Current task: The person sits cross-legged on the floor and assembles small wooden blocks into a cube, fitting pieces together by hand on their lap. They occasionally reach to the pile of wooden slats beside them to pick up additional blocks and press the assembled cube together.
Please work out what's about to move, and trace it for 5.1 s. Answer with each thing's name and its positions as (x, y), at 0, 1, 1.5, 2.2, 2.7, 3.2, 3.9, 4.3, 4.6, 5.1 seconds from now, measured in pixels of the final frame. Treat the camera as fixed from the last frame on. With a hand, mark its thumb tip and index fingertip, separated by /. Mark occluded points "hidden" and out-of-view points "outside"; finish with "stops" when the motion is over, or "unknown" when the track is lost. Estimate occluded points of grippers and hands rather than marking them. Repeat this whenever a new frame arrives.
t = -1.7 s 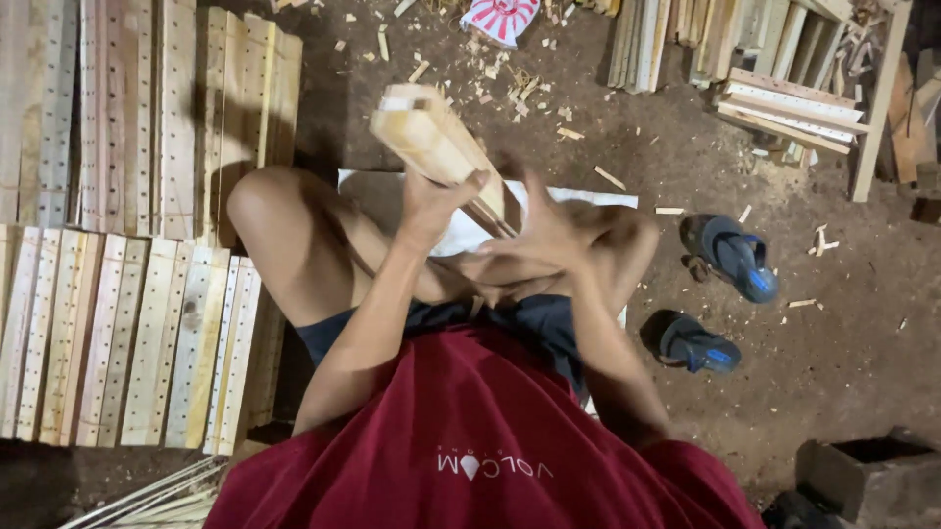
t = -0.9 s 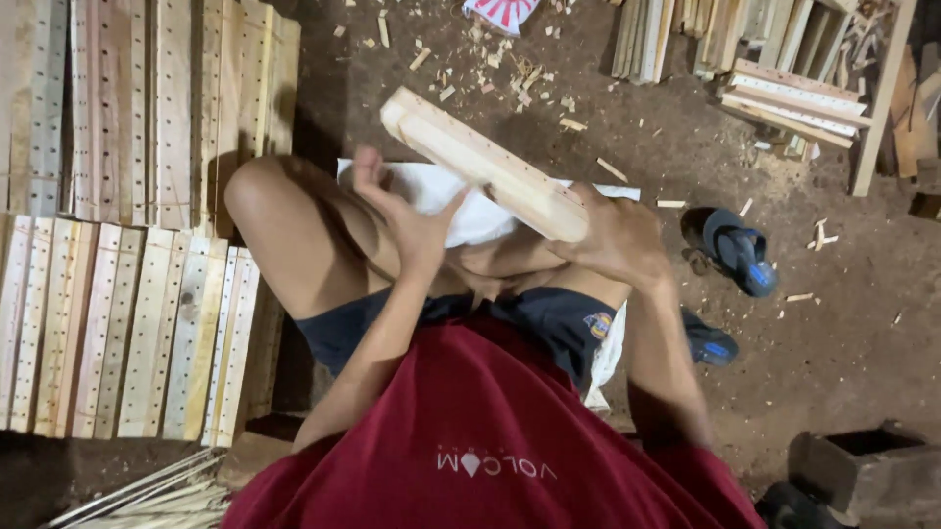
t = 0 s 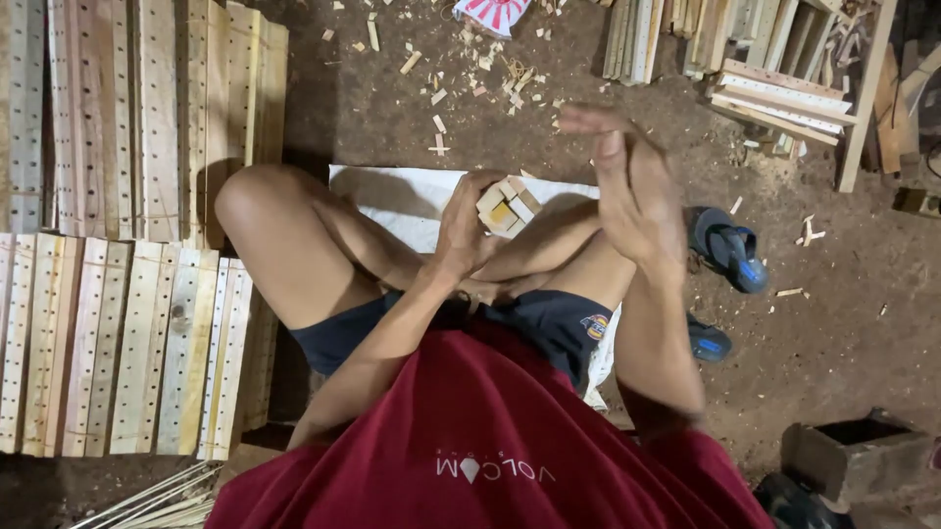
left hand: (528, 223)/(503, 174) (503, 232)/(501, 178) (503, 217)/(496, 184) (515, 225)/(505, 188) (523, 223)/(511, 179) (523, 222)/(499, 183) (509, 212)/(495, 185) (478, 231)/(494, 182) (509, 217)/(489, 181) (499, 230)/(482, 177)
right hand: (610, 132)/(571, 106) (497, 213)/(529, 119) (471, 213)/(498, 168) (577, 225)/(500, 180) (588, 187)/(516, 156) (505, 227)/(519, 153) (467, 208)/(503, 169) (472, 225)/(521, 175) (470, 212)/(509, 180) (471, 211)/(511, 180)

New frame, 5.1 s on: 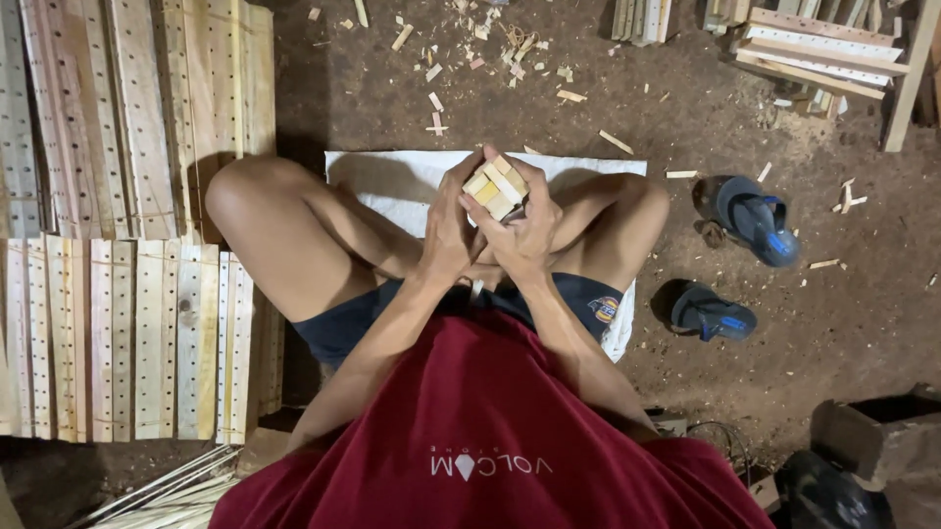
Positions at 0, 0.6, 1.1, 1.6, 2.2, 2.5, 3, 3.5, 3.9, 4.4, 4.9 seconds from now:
bundle of drilled wooden slats: (496, 188) (502, 198) (493, 187) (485, 190) (454, 185) (440, 184) (428, 168) (445, 164) (449, 171) (452, 180) (429, 161)
tan rubber band: hidden hidden hidden hidden hidden hidden hidden (491, 29) (521, 142) (452, 145) (458, 182)
left hand: (494, 220)/(475, 164) (508, 214)/(485, 171) (506, 207)/(481, 167) (503, 214)/(470, 167) (474, 191)/(445, 154) (464, 186)/(436, 146) (450, 174)/(420, 133) (461, 178)/(431, 144) (471, 184)/(437, 146) (473, 198)/(453, 156) (454, 186)/(418, 153)
right hand: (462, 202)/(503, 168) (460, 191)/(499, 158) (450, 195)/(491, 150) (456, 202)/(483, 155) (500, 97)/(498, 90) (454, 1)/outside outside (504, 19)/(506, 22) (541, 138)/(528, 129) (461, 210)/(455, 157) (482, 214)/(484, 153)

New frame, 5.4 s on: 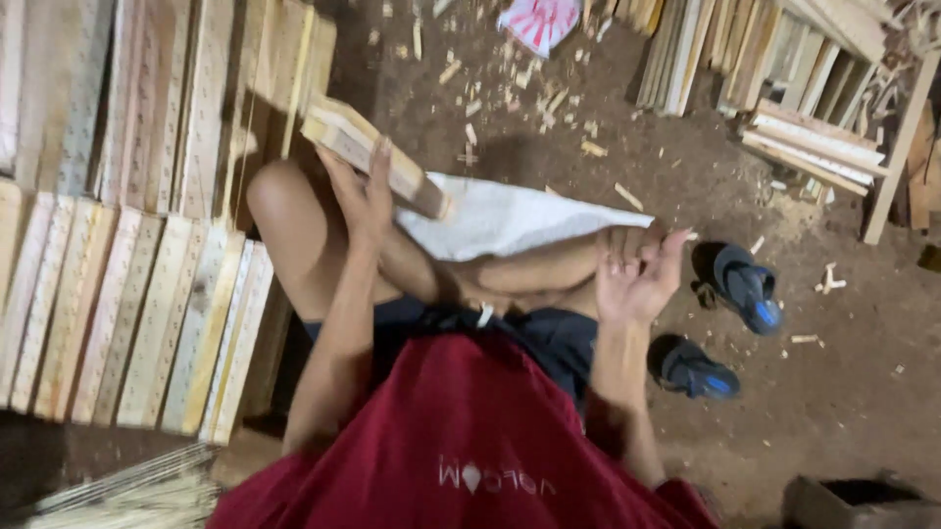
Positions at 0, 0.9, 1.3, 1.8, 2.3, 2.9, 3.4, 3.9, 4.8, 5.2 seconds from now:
bundle of drilled wooden slats: (375, 157) (465, 191) (453, 172) (462, 172) (472, 201) (485, 210) (466, 193) (475, 206) (432, 147) (456, 154)
tan rubber band: hidden hidden hidden hidden hidden (513, 178) (503, 198) (478, 189) (440, 175) (452, 179)
left hand: (393, 136)/(321, 123) (481, 209)/(460, 160) (457, 183)/(448, 142) (468, 182)/(452, 148) (482, 215)/(467, 174) (491, 224)/(478, 189) (481, 212)/(460, 170) (492, 229)/(477, 188) (462, 180)/(419, 149) (478, 187)/(439, 154)
right hand: (669, 221)/(648, 243) (481, 36)/(479, 29) outside outside (486, 175)/(480, 172) (528, 174)/(523, 177) (504, 225)/(503, 189) (478, 241)/(470, 186) (630, 211)/(572, 210) (495, 262)/(472, 175)

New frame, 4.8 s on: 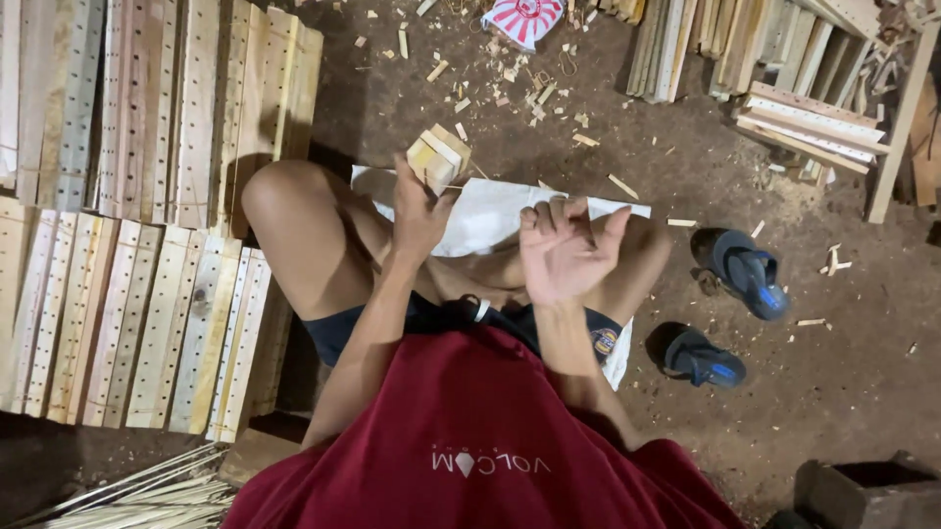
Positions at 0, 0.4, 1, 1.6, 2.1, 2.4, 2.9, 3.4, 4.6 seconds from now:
bundle of drilled wooden slats: (438, 159) (462, 167) (475, 174) (482, 193) (479, 189) (477, 186) (503, 223) (488, 206) hidden
left hand: (467, 190)/(426, 161) (482, 198)/(446, 166) (495, 203)/(465, 167) (492, 211)/(475, 172) (490, 206)/(464, 164) (508, 219)/(479, 174) (516, 246)/(509, 190) (512, 240)/(494, 183) (505, 229)/(489, 186)
right hand: (628, 216)/(571, 215) (494, 259)/(473, 180) (456, 256)/(453, 199) (487, 92)/(506, 131) (411, 155)/(420, 141) (499, 200)/(484, 125) (463, 235)/(491, 201) (476, 243)/(486, 157) (434, 163)/(452, 144)

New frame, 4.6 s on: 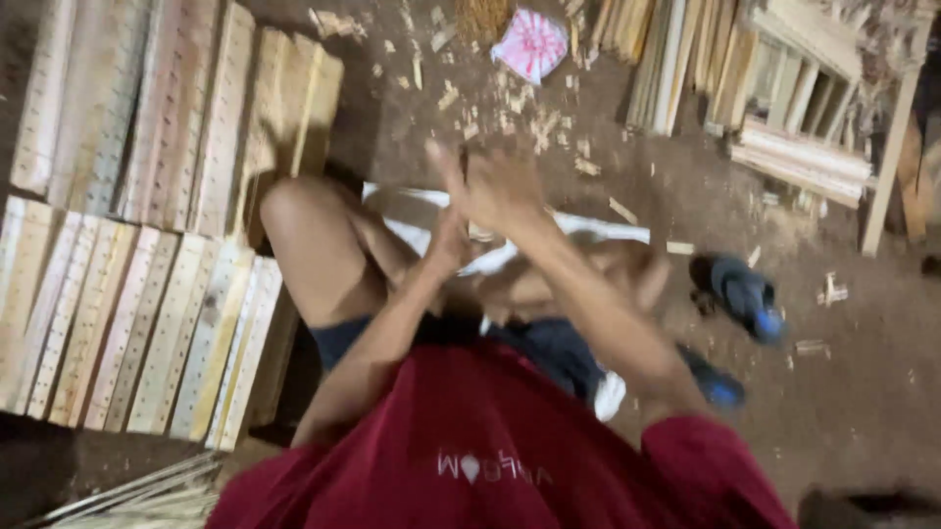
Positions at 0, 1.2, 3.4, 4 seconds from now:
bundle of drilled wooden slats: hidden (117, 431) (85, 300) hidden
left hand: (497, 231)/(481, 190) (36, 489)/outside (73, 254)/outside (598, 234)/(595, 216)
right hand: (430, 160)/(447, 144) (180, 318)/(186, 287) (373, 203)/(354, 179) (640, 174)/(637, 165)

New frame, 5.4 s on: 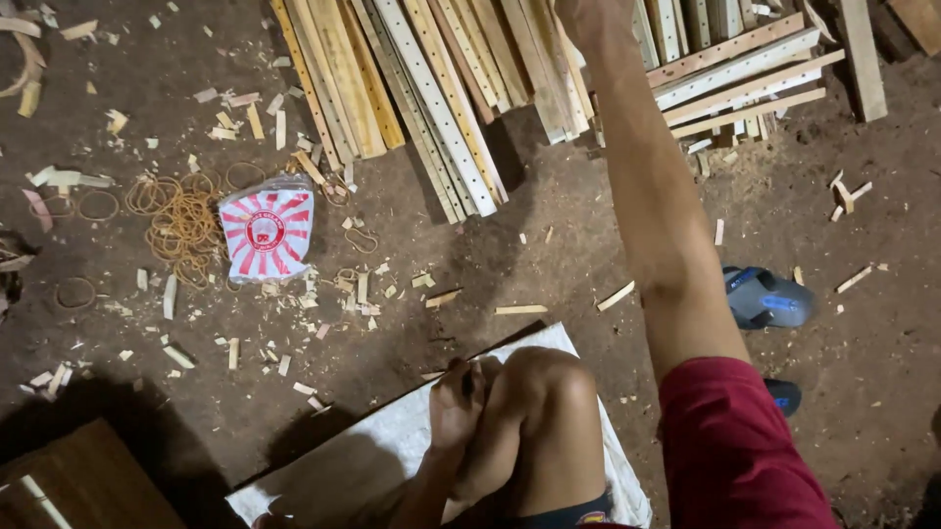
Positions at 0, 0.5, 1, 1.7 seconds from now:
left hand: (478, 371)/(476, 373) (481, 375)/(479, 377) (482, 379)/(482, 384) (430, 510)/(344, 447)

